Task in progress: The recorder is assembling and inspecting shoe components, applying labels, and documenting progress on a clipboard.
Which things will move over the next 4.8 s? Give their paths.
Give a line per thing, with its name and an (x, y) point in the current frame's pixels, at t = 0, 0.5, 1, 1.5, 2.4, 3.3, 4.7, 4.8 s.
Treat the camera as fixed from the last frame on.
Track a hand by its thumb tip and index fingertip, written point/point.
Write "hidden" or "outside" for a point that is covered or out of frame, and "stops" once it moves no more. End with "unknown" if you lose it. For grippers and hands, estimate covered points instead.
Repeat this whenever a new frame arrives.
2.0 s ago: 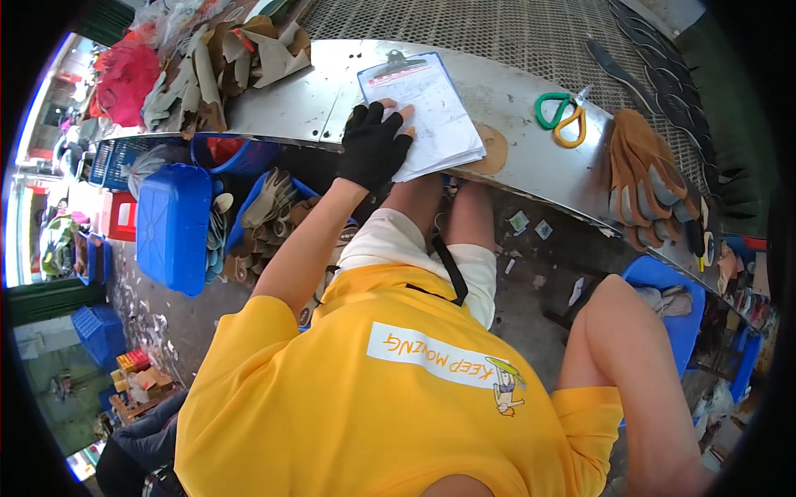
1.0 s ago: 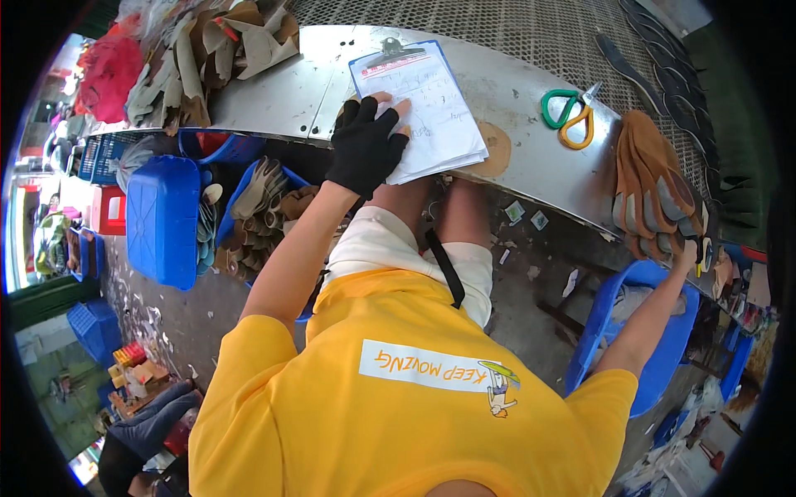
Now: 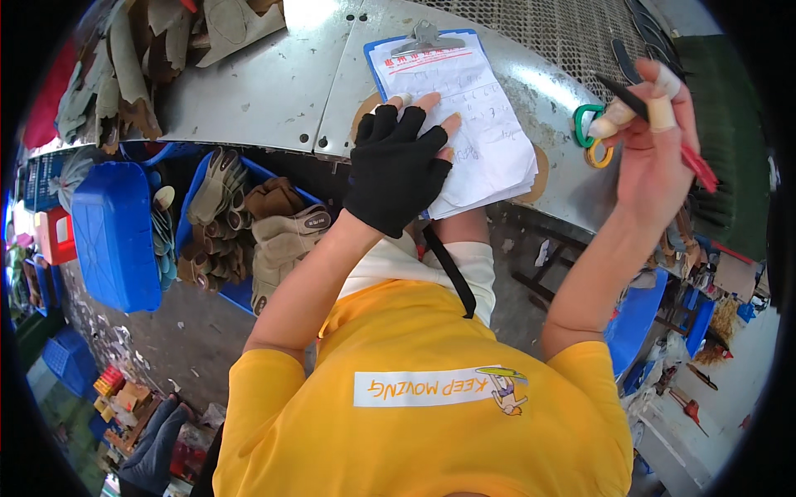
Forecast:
blue clipboard with papers: (453, 122) (438, 120) (436, 119) (436, 119) (465, 122) (354, 74) stops
red pen: (662, 134) (514, 111) (508, 109) (510, 108) (570, 137) hidden hidden hidden
left hand: (437, 151)/(454, 122) (437, 152)/(451, 122) (437, 150)/(446, 124) (436, 151)/(447, 124) (410, 163)/(418, 143) (256, 119)/(268, 125) outside outside
right hand: (627, 84)/(608, 71) (466, 92)/(480, 104) (461, 97)/(478, 106) (458, 97)/(476, 104) (541, 107)/(540, 92) (647, 234)/(657, 227) (488, 112)/(483, 112) (487, 112)/(483, 111)

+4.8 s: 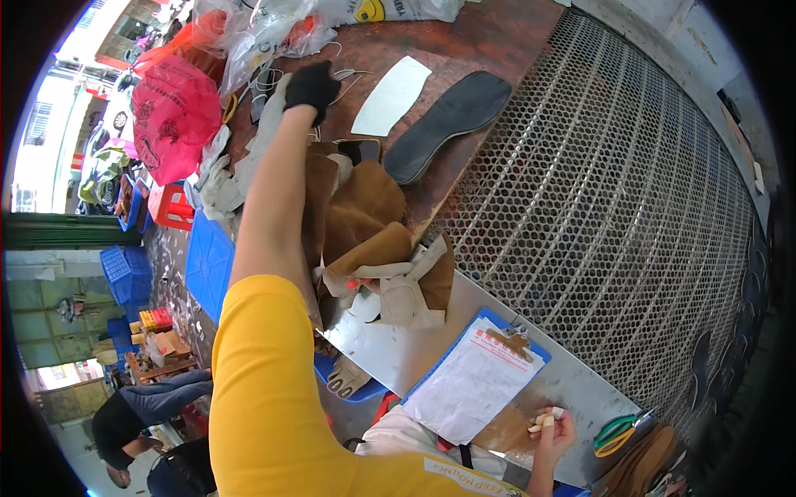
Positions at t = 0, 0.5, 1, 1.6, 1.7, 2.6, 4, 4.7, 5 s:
stack of brown insoles: (644, 460) (644, 460) (644, 460) (634, 467) (635, 464) (621, 484) (644, 479) outside outside
white elastic band: (345, 82) (432, 473) outside (652, 471) (653, 468) (632, 461) (636, 477) outside outside
left hand: (332, 75)/(328, 70) (519, 408)/(530, 400) outside (608, 465)/(627, 459) (607, 464)/(625, 458) (603, 482)/(607, 479) (621, 494)/(643, 453) outside outside/(412, 469)
right hand: (548, 417)/(547, 414) (542, 441)/(565, 419) outside (608, 496)/(625, 490) (606, 494)/(623, 488) (620, 491)/(620, 487) (646, 472)/(657, 464) outside/(559, 495) outside

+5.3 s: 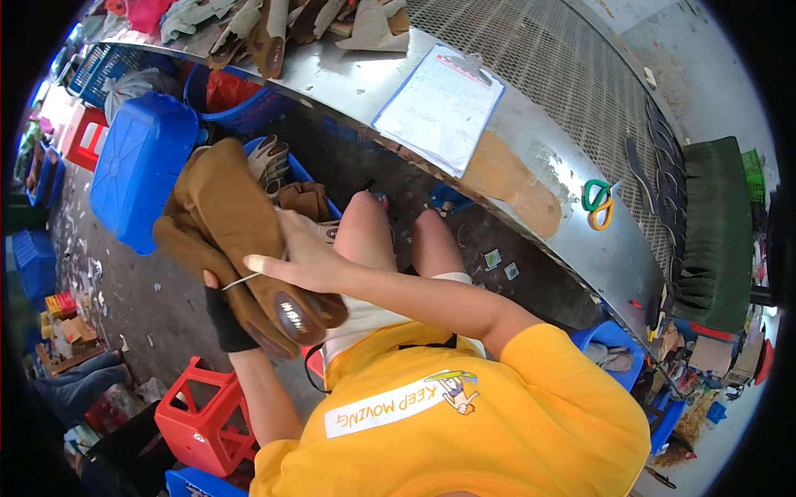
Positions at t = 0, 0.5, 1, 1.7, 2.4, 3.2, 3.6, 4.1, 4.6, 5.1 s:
stack of brown insoles: (246, 246) (240, 328) (240, 294) (256, 255) stops
white elastic band: (239, 281) (246, 340) (245, 304) hidden hidden hidden hidden hidden hidden hidden
left hand: (199, 277)/(227, 244) (222, 340)/(237, 327) (226, 304)/(237, 298) (269, 275)/(264, 269) (401, 196)/(407, 193) (632, 244)/(636, 241) (637, 275)/(649, 263) (633, 277)/(644, 264) (633, 270)/(639, 256) (570, 189)/(552, 150)
right hand: (256, 261)/(265, 212) (246, 328)/(250, 321) (244, 296)/(253, 294) (379, 274)/(376, 260) (613, 238)/(622, 234) (661, 249)/(669, 231) (690, 337)/(692, 346) (703, 358)/(702, 365) (671, 357)/(670, 358) (624, 286)/(627, 285)

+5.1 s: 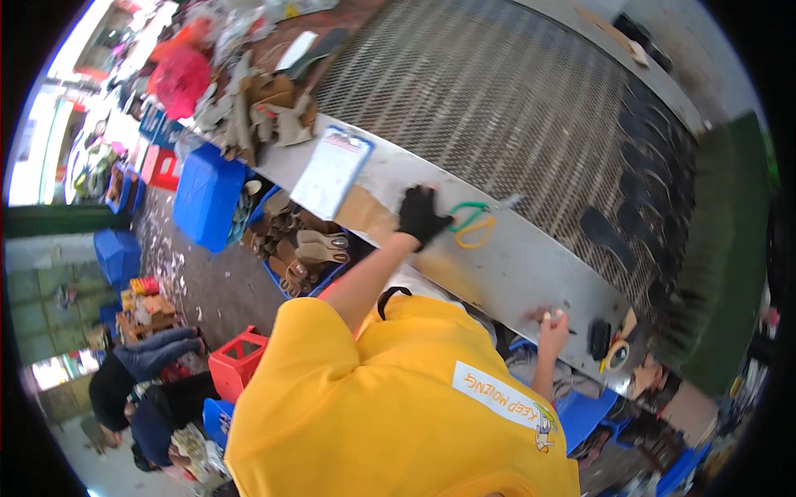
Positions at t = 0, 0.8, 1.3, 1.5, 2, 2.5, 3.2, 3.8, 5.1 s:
green and yellow scissors: (478, 220) (485, 259) (485, 269) (487, 277) stops
brown leather piece with label: hidden (297, 123) (290, 128) (292, 128) (276, 155) (288, 162) (282, 143) (414, 230) hidden
brown leather piece with label: hidden hidden hidden hidden hidden hidden (257, 64) (317, 127) (441, 229)
left hand: (450, 220)/(433, 188) (299, 168)/(289, 164) (293, 147)/(287, 144) (285, 140)/(288, 134) (267, 160)/(270, 152) (261, 192)/(270, 181) (243, 69)/(248, 65) (311, 127)/(320, 127) (449, 229)/(440, 218)
right hand: (546, 315)/(553, 314) (471, 275)/(478, 275) (474, 277)/(479, 279) (450, 238)/(455, 239) (331, 151)/(332, 146) (309, 127)/(312, 124) (306, 131)/(301, 123) (448, 213)/(451, 206) (666, 448)/(663, 447)

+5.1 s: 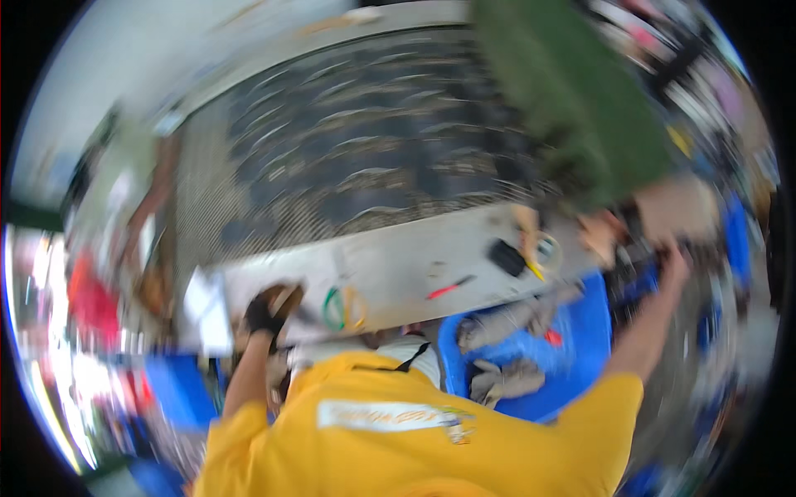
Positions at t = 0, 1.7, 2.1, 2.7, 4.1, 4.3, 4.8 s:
brown leather piece with label: hidden (299, 309) (299, 309) (294, 335) (183, 295) (172, 296) (172, 303)
brown leather piece with label: (284, 302) (282, 310) (275, 309) (270, 329) (179, 306) (170, 310) (172, 318)
left hand: (289, 297)/(284, 294) (286, 334)/(270, 327) (248, 324)/(242, 317) (265, 297)/(268, 286) (157, 310)/(166, 291) (158, 319)/(165, 295) (152, 316)/(163, 300)
right hand: (668, 239)/(666, 240) (658, 210)/(667, 230) (435, 260)/(432, 249) (298, 319)/(296, 313) (167, 266)/(165, 259) (156, 270)/(151, 262) (161, 281)/(157, 267)

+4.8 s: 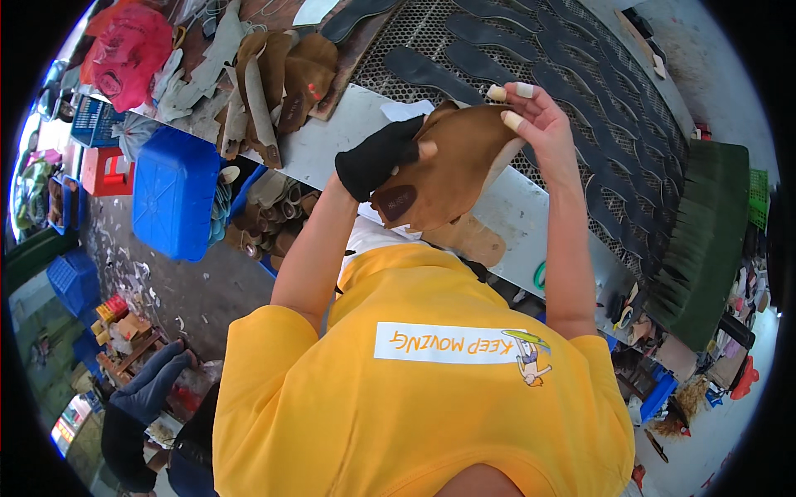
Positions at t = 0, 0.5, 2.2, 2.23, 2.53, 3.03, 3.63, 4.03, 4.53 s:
blue clipboard with papers: (400, 114) (400, 114) (400, 186) (402, 186) (362, 162) stops
brown leather piece with label: (433, 129) (388, 193) (328, 144) (330, 145) (311, 167) (312, 181) (320, 134) (324, 168) (332, 227)
brown leather piece with label: (448, 164) (376, 172) (316, 125) (319, 125) (300, 128) (306, 88) (366, 51) (486, 184) (449, 249)
left hand: (431, 137)/(448, 123) (361, 188)/(363, 172) (289, 173)/(282, 169) (290, 170)/(284, 168) (271, 148)/(265, 140) (273, 63)/(285, 50) (323, 142)/(315, 130) (354, 175)/(356, 171) (437, 249)/(448, 230)
right hand: (504, 116)/(503, 86) (411, 155)/(415, 150) (426, 206)/(430, 188) (423, 214)/(427, 196) (364, 199)/(369, 180) (392, 158)/(404, 129) (394, 54)/(390, 50) (502, 181)/(506, 180) (471, 269)/(468, 256)

